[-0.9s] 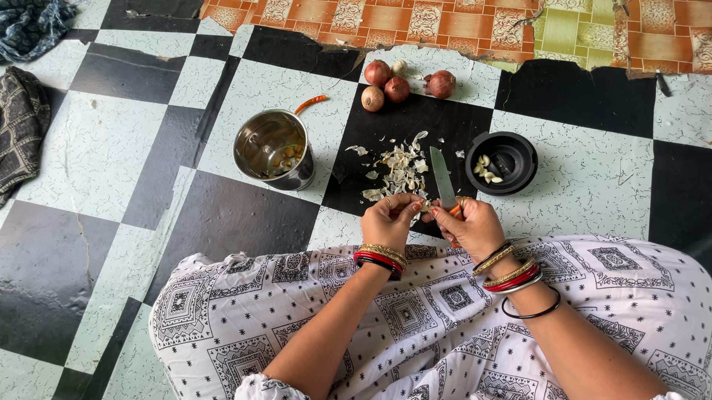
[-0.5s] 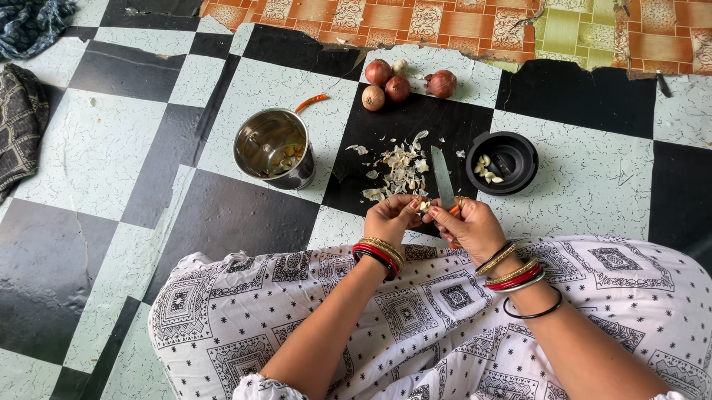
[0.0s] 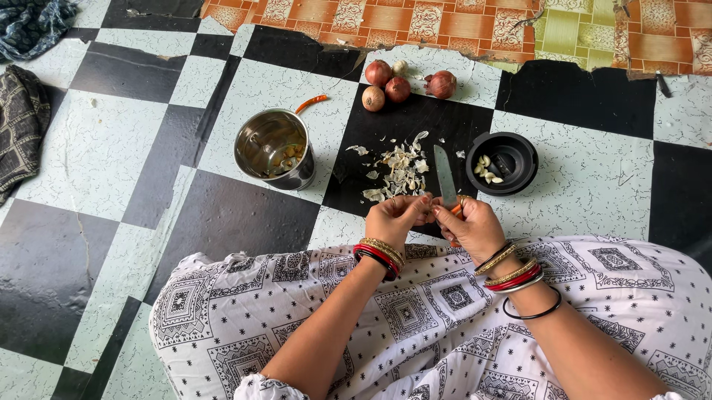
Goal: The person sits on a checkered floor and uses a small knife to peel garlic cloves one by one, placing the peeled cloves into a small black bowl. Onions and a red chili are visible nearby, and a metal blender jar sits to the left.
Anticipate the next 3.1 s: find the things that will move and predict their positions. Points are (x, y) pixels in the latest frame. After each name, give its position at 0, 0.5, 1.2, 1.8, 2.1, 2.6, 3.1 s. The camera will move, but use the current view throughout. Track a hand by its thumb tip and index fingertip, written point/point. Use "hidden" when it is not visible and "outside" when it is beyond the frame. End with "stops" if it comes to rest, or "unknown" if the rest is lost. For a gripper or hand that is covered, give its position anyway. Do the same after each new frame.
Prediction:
small knife with orange handle: (448, 191) (461, 186) (463, 190) (441, 206) (443, 213) (445, 218) (451, 199)
left hand: (420, 199)/(424, 201) (413, 195)/(420, 196) (411, 195)/(415, 195) (417, 198)/(418, 201) (421, 199)/(419, 203) (424, 204)/(421, 210) (431, 211)/(423, 211)

